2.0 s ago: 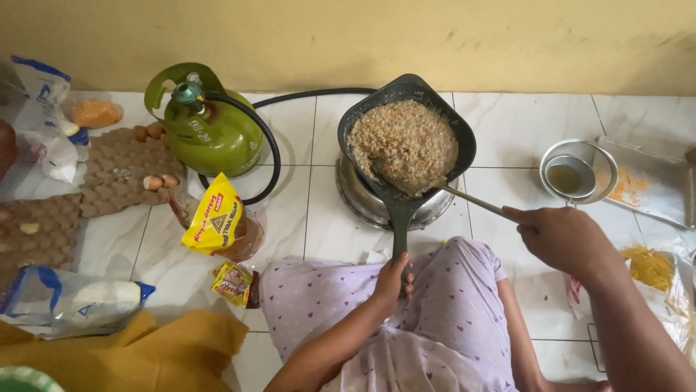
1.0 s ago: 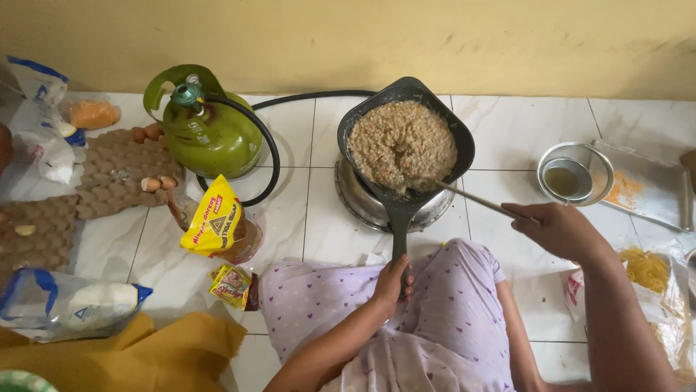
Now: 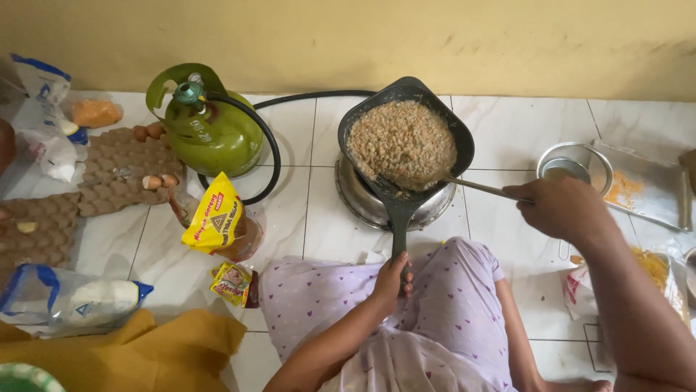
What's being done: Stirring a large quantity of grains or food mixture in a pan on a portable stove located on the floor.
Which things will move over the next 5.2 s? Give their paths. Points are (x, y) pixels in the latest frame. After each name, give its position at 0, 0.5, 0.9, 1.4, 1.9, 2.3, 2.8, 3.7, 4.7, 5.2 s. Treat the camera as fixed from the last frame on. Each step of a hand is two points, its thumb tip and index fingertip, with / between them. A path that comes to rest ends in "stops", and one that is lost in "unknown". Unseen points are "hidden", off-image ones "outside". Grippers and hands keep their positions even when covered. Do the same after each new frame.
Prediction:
long-handled metal spatula: (473, 185) (420, 167) (419, 178) (472, 144) (427, 164) (423, 176) (474, 183) (425, 181) (449, 180) (422, 163)
right hand: (533, 204)/(507, 194) (440, 198)/(439, 184) (456, 209)/(447, 196) (495, 185)/(494, 170) (434, 185)/(436, 179) (459, 215)/(453, 200) (540, 221)/(524, 202) (458, 217)/(446, 198) (483, 203)/(472, 188) (441, 193)/(442, 180)

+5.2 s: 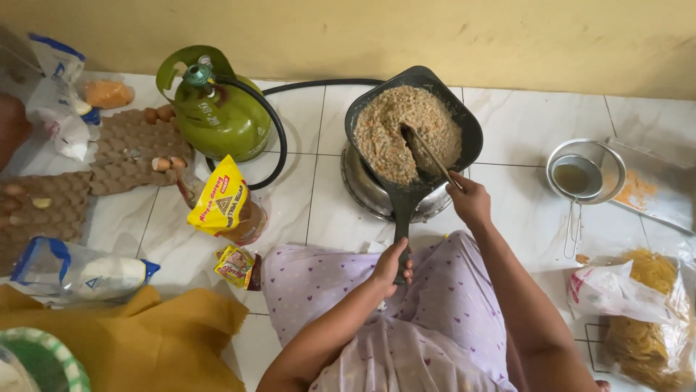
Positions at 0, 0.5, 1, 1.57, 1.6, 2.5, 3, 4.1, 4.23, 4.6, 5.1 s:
long-handled metal spatula: (431, 156) (468, 147) (426, 164) (469, 181) (473, 180) (414, 154) (452, 175) (418, 172) (412, 168) (461, 188) (424, 178)
right hand: (448, 187)/(451, 173) (485, 194)/(490, 184) (436, 195)/(439, 185) (528, 224)/(515, 204) (534, 225)/(522, 206) (434, 188)/(431, 172) (500, 209)/(488, 196) (435, 209)/(431, 190) (450, 217)/(441, 196) (518, 229)/(502, 209) (450, 227)/(443, 203)

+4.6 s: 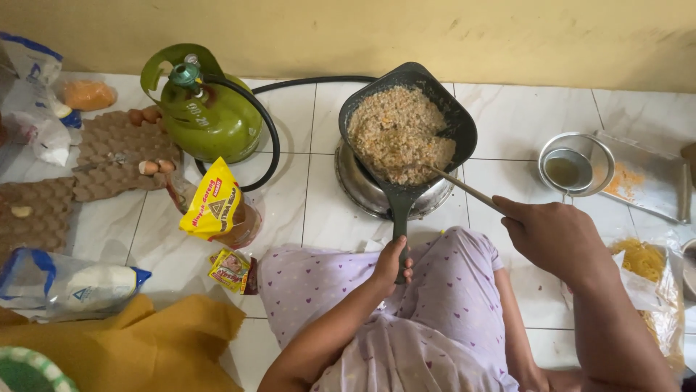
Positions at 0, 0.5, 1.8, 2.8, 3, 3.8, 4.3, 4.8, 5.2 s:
long-handled metal spatula: (457, 183) (418, 174) (430, 165) (429, 170) (432, 166) (433, 135) (400, 143) (442, 158) (440, 188)
right hand: (515, 222)/(499, 203) (446, 221)/(438, 198) (457, 219)/(457, 207) (453, 225)/(452, 215) (453, 227)/(450, 216) (450, 181)/(454, 168) (428, 178)/(427, 165) (522, 174)/(497, 160) (500, 223)/(488, 209)

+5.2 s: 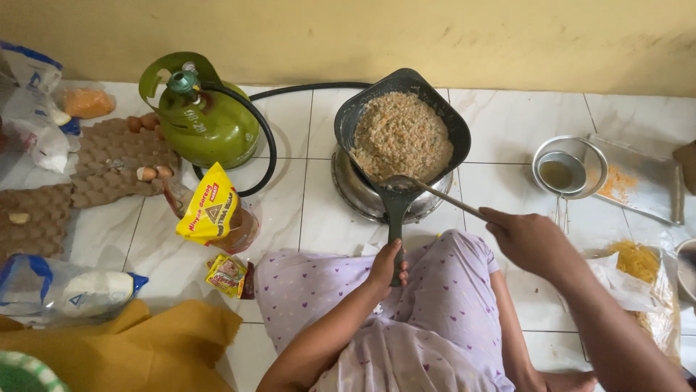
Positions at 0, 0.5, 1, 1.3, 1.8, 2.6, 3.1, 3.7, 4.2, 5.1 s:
long-handled metal spatula: (435, 193) (387, 160) (438, 195) (422, 198) (403, 152) (389, 169) (422, 183) (391, 155) (458, 136) (417, 171)
right hand: (495, 227)/(483, 213) (407, 204)/(409, 186) (485, 232)/(479, 218) (453, 240)/(444, 221) (425, 183)/(425, 169) (419, 213)/(416, 200) (463, 224)/(460, 210) (419, 193)/(417, 181) (474, 184)/(477, 171) (453, 213)/(448, 196)

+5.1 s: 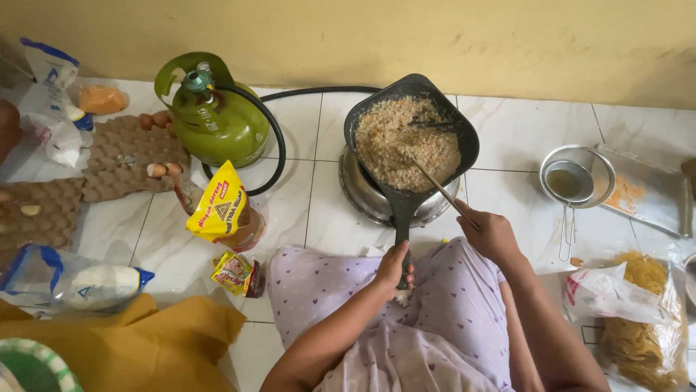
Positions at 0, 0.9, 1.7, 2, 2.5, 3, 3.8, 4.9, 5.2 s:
long-handled metal spatula: (430, 177) (439, 189) (428, 158) (458, 170) (468, 176) (424, 157) (476, 150) (423, 173) (436, 183)
right hand: (464, 221)/(460, 204) (467, 224)/(460, 209) (452, 190)/(446, 178) (510, 202)/(497, 186) (503, 198)/(491, 184) (436, 190)/(436, 176) (495, 198)/(498, 184) (460, 220)/(456, 204) (482, 231)/(480, 217)

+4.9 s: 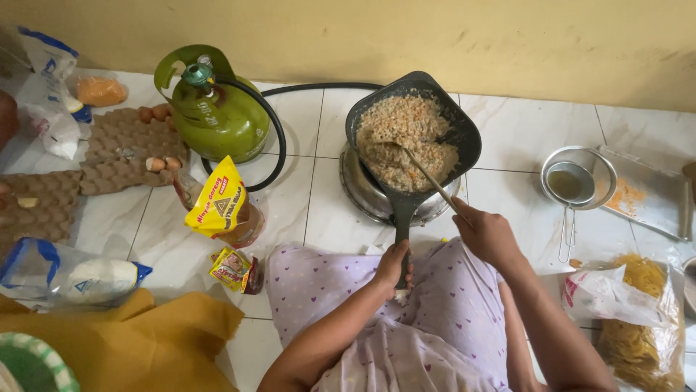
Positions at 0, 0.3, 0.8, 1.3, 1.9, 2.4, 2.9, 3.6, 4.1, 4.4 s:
long-handled metal spatula: (424, 172) (437, 183) (418, 177) (405, 158) (487, 185) (439, 179) (421, 165) (471, 145) (428, 158) (429, 173)
right hand: (461, 220)/(457, 204) (483, 231)/(481, 218) (447, 220)/(446, 207) (433, 196)/(428, 183) (549, 222)/(534, 205) (462, 214)/(457, 197) (441, 198)/(436, 185) (486, 189)/(489, 176) (440, 182)/(441, 171) (463, 208)/(458, 192)

